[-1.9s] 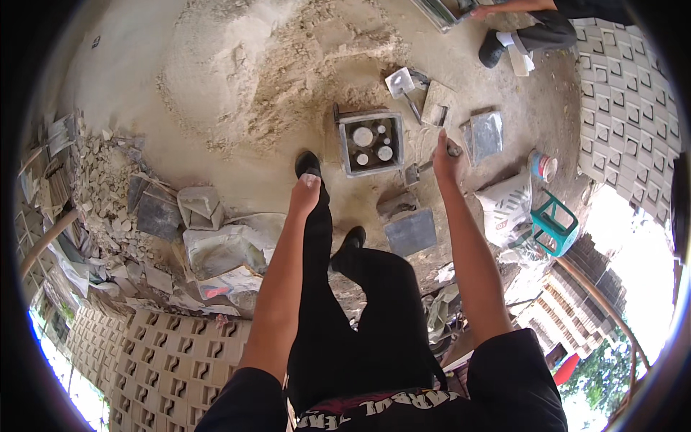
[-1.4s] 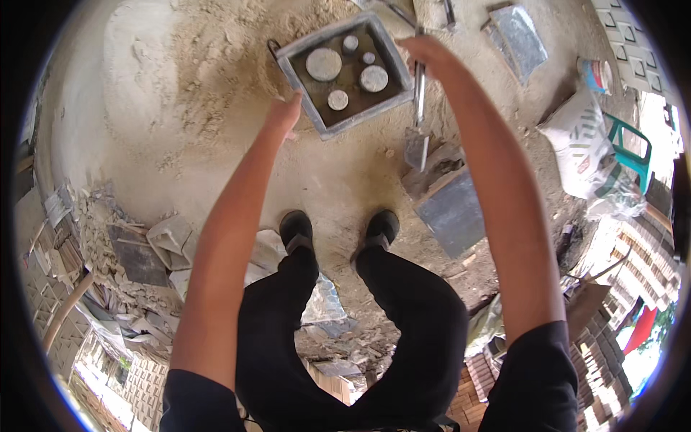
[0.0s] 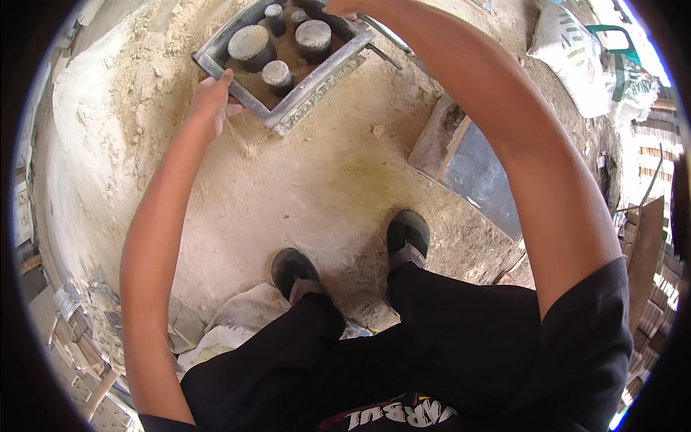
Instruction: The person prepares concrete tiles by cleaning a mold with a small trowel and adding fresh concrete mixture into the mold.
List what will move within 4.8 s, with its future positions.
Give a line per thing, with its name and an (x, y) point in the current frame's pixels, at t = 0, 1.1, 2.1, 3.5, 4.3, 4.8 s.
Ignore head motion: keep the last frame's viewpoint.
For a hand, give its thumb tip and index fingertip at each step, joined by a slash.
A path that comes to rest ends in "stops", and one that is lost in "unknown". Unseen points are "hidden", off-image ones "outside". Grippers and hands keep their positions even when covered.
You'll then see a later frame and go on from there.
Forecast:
small long-handled metal trowel: (387, 35) outside outside outside stops
dark square board with concrete block base: (484, 178) (484, 178) (484, 178) (474, 175) (461, 220) (455, 233)
left hand: (232, 68)/(237, 75) (251, 78)/(235, 56) (274, 14)/(257, 5) (412, 218)/(429, 199) (390, 242)/(413, 226) (375, 258)/(397, 238)

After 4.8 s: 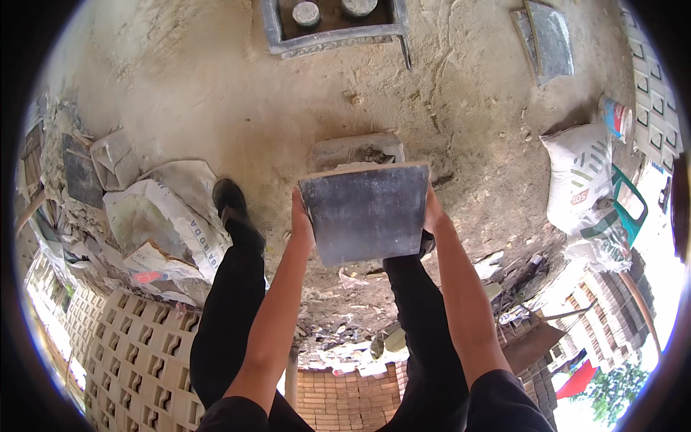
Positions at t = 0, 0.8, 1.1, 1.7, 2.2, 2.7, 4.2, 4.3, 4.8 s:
dark square board with concrete block base: (366, 212) (368, 175) stops
left hand: (296, 189)/(322, 186) (181, 6)/outside (250, 2)/(239, 1) (272, 18)/(274, 36) outside/(251, 8) outside outside/(273, 1) stops
right hand: (430, 171)/(401, 176) outside/(511, 4) outside outside outside outside outside outside outside

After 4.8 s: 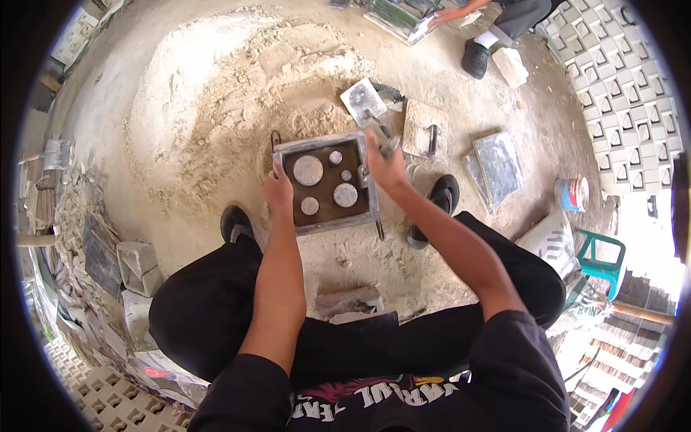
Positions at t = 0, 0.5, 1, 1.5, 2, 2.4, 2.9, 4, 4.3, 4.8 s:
small long-handled metal trowel: (379, 153) (379, 183) (374, 198) (376, 204) (381, 202) (371, 204) (375, 183) (377, 190) (365, 207) (365, 211)
left hand: (278, 161)/(281, 174) (280, 178)/(282, 189) stops
right hand: (368, 138)/(367, 157) (370, 160)/(373, 183) (371, 173)/(372, 197) (372, 175)/(370, 203) (371, 174)/(375, 200) (367, 177)/(371, 198) (369, 156)/(374, 182) (414, 138)/(405, 176) (381, 176)/(381, 203) (366, 185)/(374, 212)

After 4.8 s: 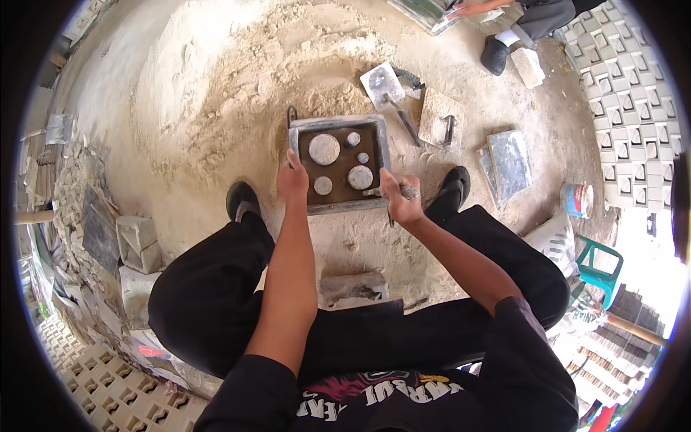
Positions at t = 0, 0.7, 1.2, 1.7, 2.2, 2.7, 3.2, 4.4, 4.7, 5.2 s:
small long-handled metal trowel: (389, 192) (362, 201) (332, 196) (319, 188) (330, 186) (298, 213) (325, 191) (356, 189) (365, 187) (382, 187)
left hand: (292, 152)/(294, 163) (291, 148)/(293, 160) (288, 152)/(300, 161) (295, 158)/(300, 169) (290, 160)/(301, 170) (279, 174)/(284, 168) (281, 163)/(301, 179) (281, 164)/(293, 179) stops
right hand: (386, 167)/(392, 195) (355, 190)/(361, 209) (314, 182)/(324, 200) (300, 180)/(302, 190) (312, 172)/(320, 192) (278, 209)/(281, 213) (305, 176)/(307, 191) (345, 167)/(355, 190) (354, 164)/(361, 189) (370, 167)/(380, 188)

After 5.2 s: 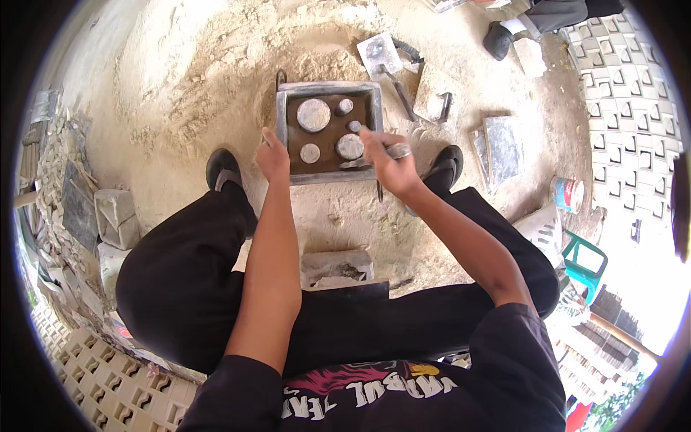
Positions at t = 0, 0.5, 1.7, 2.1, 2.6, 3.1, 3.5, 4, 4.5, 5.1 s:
small long-handled metal trowel: (376, 158) (373, 159) (334, 171) (356, 163) (378, 159) (366, 172) (333, 176) (288, 190) (299, 193) (329, 184)
left hand: (266, 129)/(276, 144) (266, 129)/(276, 143) (274, 128)/(279, 141) (273, 127)/(280, 144) (273, 126)/(280, 141) (273, 130)/(279, 145) (272, 130)/(281, 147) (266, 138)/(284, 152) (260, 146)/(277, 159) (269, 137)/(276, 147)
right hand: (365, 136)/(373, 159) (356, 140)/(358, 160) (314, 153)/(321, 173) (348, 141)/(356, 166) (370, 136)/(379, 164) (352, 150)/(362, 177) (312, 157)/(328, 181) (263, 172)/(279, 190) (262, 191)/(276, 201) (307, 166)/(310, 173)

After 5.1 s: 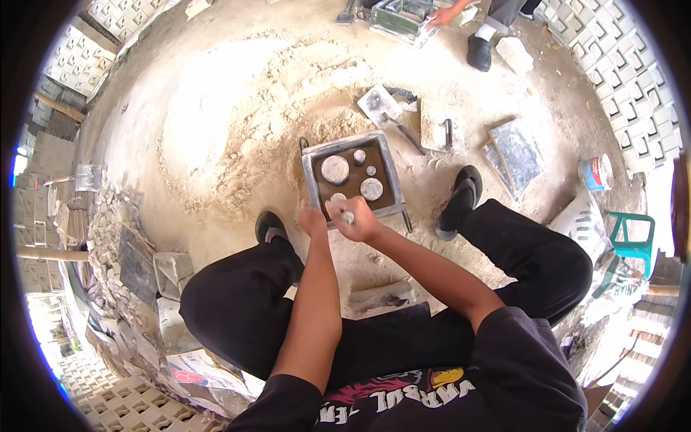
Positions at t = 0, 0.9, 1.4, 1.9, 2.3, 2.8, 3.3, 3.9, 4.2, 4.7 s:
small long-handled metal trowel: (345, 217) (373, 206) (373, 206) (373, 195) (370, 187) (369, 191) (346, 205) (321, 209) (318, 209) (337, 204)
left hand: (304, 198)/(312, 206) (278, 123)/(271, 133) (302, 191)/(296, 196) (314, 189)/(321, 205) (305, 195)/(315, 212) (308, 199)/(317, 213) (307, 203)/(319, 215) (305, 200)/(317, 212) stops
right hand: (331, 209)/(335, 215) (336, 148)/(352, 167) (332, 165)/(352, 185) (377, 194)/(395, 212) (377, 193)/(403, 207) (375, 192)/(397, 207) (350, 217)/(370, 230) (320, 209)/(340, 224) (307, 211)/(325, 225) (336, 205)/(353, 222)

